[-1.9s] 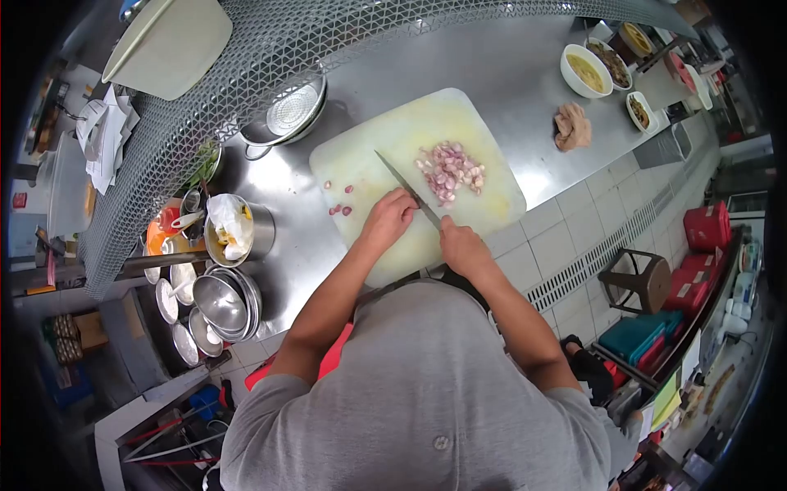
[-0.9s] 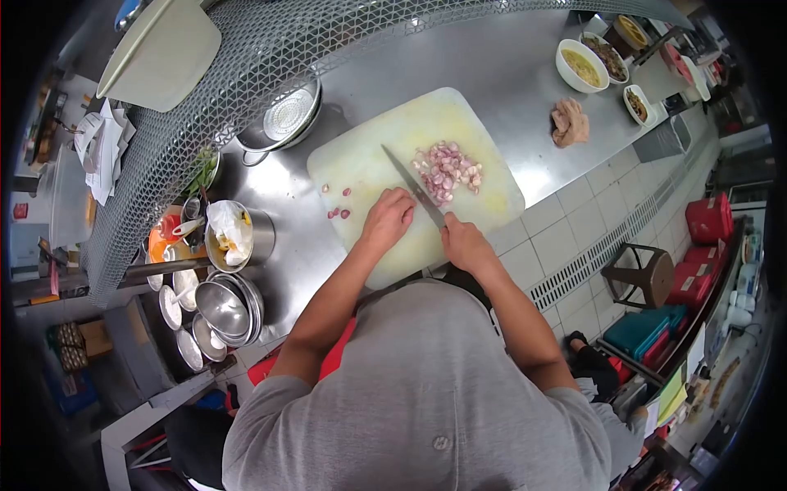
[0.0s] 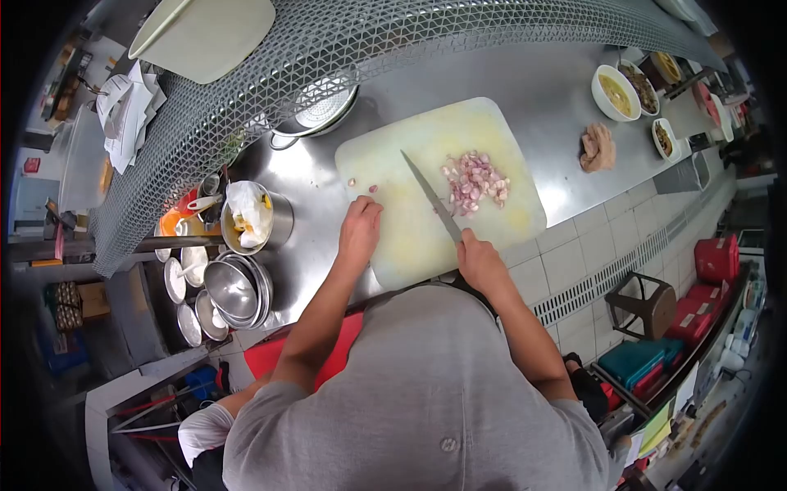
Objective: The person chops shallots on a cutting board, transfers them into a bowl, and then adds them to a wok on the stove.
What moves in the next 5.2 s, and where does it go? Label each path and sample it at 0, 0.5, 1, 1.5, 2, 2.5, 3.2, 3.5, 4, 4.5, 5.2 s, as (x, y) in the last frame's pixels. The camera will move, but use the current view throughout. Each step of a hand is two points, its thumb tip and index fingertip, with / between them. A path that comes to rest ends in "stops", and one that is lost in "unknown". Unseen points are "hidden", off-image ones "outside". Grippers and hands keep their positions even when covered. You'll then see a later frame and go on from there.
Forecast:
knife with orange handle: (441, 211) (446, 208) (437, 206) (411, 214) (404, 193) (461, 188) (443, 199) (422, 129) (453, 142) (464, 137) (464, 137)
left hand: (378, 214)/(379, 207) (423, 213)/(431, 205) (427, 210)/(428, 207) (419, 209)/(422, 207) (419, 207)/(423, 204) (428, 220)/(427, 215) (452, 237)/(441, 230) (506, 302)/(495, 304) (571, 372)/(564, 375) (616, 371)/(613, 374) (626, 364)/(621, 366)
right hand: (460, 246)/(467, 242) (462, 237)/(468, 233) (457, 237)/(463, 232) (442, 243)/(442, 237) (437, 245)/(438, 241) (470, 225)/(471, 218) (497, 200)/(493, 192) (478, 132)/(470, 122) (601, 200)/(588, 187) unknown

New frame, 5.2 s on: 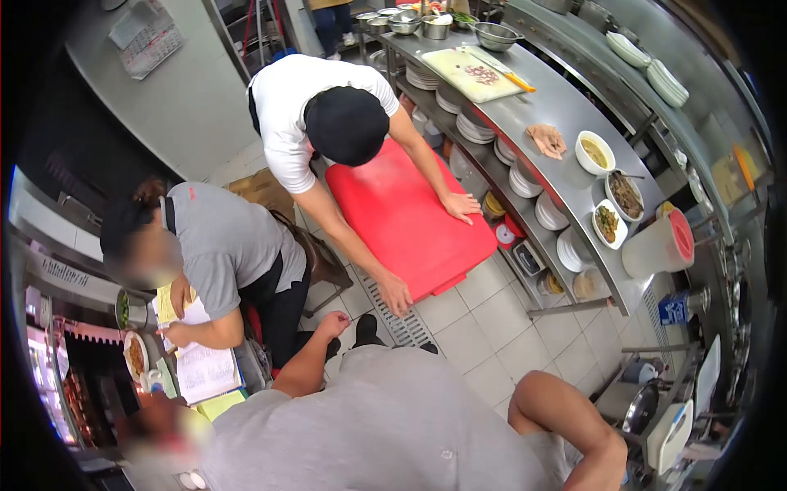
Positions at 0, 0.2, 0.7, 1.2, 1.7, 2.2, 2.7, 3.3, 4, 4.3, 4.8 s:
knife with orange handle: (502, 71) (502, 71) (502, 71) (502, 71) (502, 71) (502, 71) (501, 73) (490, 73) (472, 71) stops
left hand: (350, 324)/(347, 322) (333, 328)/(330, 328) (323, 320)/(322, 320) (312, 311)/(312, 310) (326, 230)/(329, 228) (351, 149)/(353, 148) (456, 62)/(461, 59) (475, 63)/(477, 64) (468, 66)/(470, 64) stops
right hand: outside outside outside outside (313, 321)/(308, 302) (425, 58)/(428, 57) (513, 80)/(512, 78) (479, 70)/(483, 76) (459, 70)/(463, 73) stops

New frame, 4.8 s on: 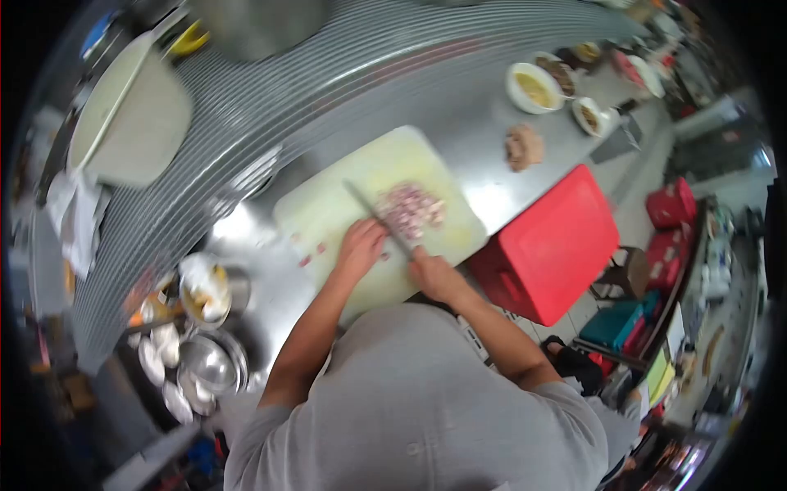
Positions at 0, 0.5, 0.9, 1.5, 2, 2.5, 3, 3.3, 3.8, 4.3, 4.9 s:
knife with orange handle: (393, 234) (390, 233) (389, 237) (386, 250) (385, 251) (395, 242) (397, 244) (396, 243) (387, 244) stops
left hand: (383, 238)/(384, 235) (382, 237)/(383, 234) (374, 265)/(374, 257) (384, 262)/(384, 258) (382, 263)/(382, 262) (384, 262)/(386, 259) (295, 244)/(295, 235) (343, 235)/(345, 228) (361, 241)/(363, 236) unknown

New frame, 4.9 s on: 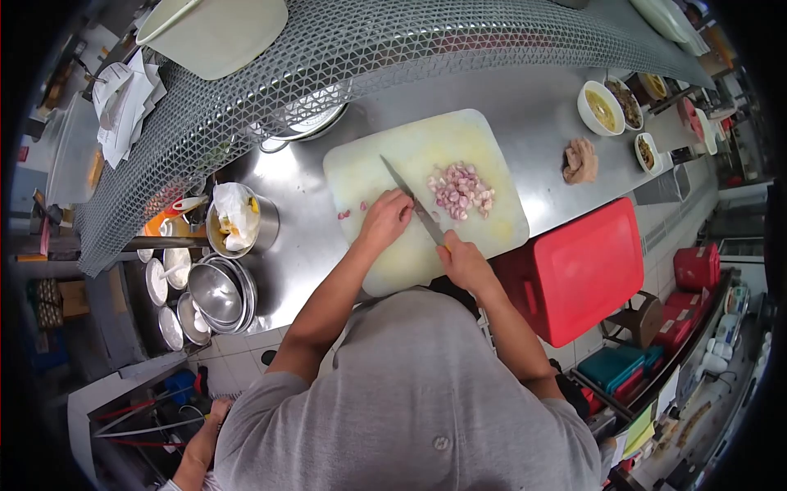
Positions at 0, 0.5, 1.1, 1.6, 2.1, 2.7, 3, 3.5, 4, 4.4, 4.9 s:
knife with orange handle: (427, 218) (435, 214) (421, 223) (417, 224) (417, 225) (422, 218) (418, 225) (415, 227) (409, 225) (407, 230) (404, 231)
left hand: (408, 210)/(409, 206) (372, 208)/(377, 203) (404, 219)/(407, 214) (402, 220)/(404, 215) (352, 210)/(353, 201) (407, 226)/(408, 222) (406, 224)/(406, 221) (401, 225)/(402, 223) (393, 229)/(396, 226) stops
right hand: (440, 251)/(448, 247) (447, 246)/(457, 243) (438, 255)/(447, 252) (438, 256)/(444, 252) (438, 259)/(446, 253) (441, 253)/(449, 249) (438, 258)/(445, 254) (431, 262)/(440, 258) (429, 261)/(438, 258) stops

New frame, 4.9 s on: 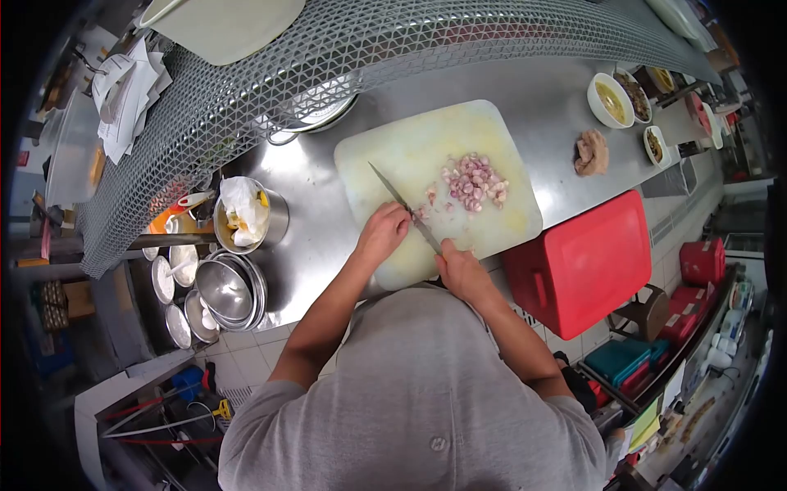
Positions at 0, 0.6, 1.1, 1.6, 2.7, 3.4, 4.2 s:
knife with orange handle: (419, 223) (448, 206) (459, 206) (459, 207) (460, 206) (516, 203) (550, 139)
left hand: (405, 221)/(407, 218) (407, 204)/(410, 195) (406, 204)/(409, 192) (434, 206)/(441, 197) (451, 225)/(451, 199) (551, 231)/(538, 192) (307, 254)/(296, 234)
right hand: (440, 257)/(448, 252) (462, 245)/(472, 242) (469, 244)/(477, 239) (471, 239)/(480, 237) (474, 234)/(482, 230) (553, 219)/(548, 206) (562, 164)/(564, 150)

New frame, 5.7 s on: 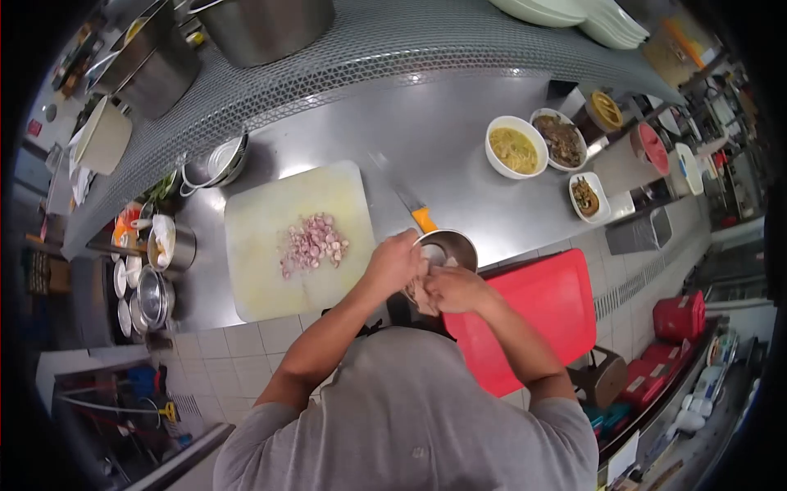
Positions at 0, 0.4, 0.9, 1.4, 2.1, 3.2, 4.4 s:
chopped shallots: (312, 243) (312, 243) (299, 256) (291, 268) (309, 340) (215, 391) (152, 376)
small steel bowl: (445, 257) (315, 324) (352, 305) (342, 324) (338, 327) (216, 383) (154, 371)
crumpled pinkish-brown cloth: (425, 290) (483, 201) (483, 201) (483, 201) (483, 201) (483, 201) hidden
left hand: (419, 246)/(411, 244) (283, 333)/(284, 332) (331, 317)/(329, 313) (324, 340)/(325, 339) (322, 341)/(325, 341) (203, 404)/(196, 406) (152, 385)/(154, 382)
right hand: (434, 297)/(433, 296) (437, 223)/(426, 205) (310, 252)/(306, 247) (308, 326)/(303, 322) (291, 327)/(289, 326) (215, 373)/(210, 366) (120, 357)/(122, 357)

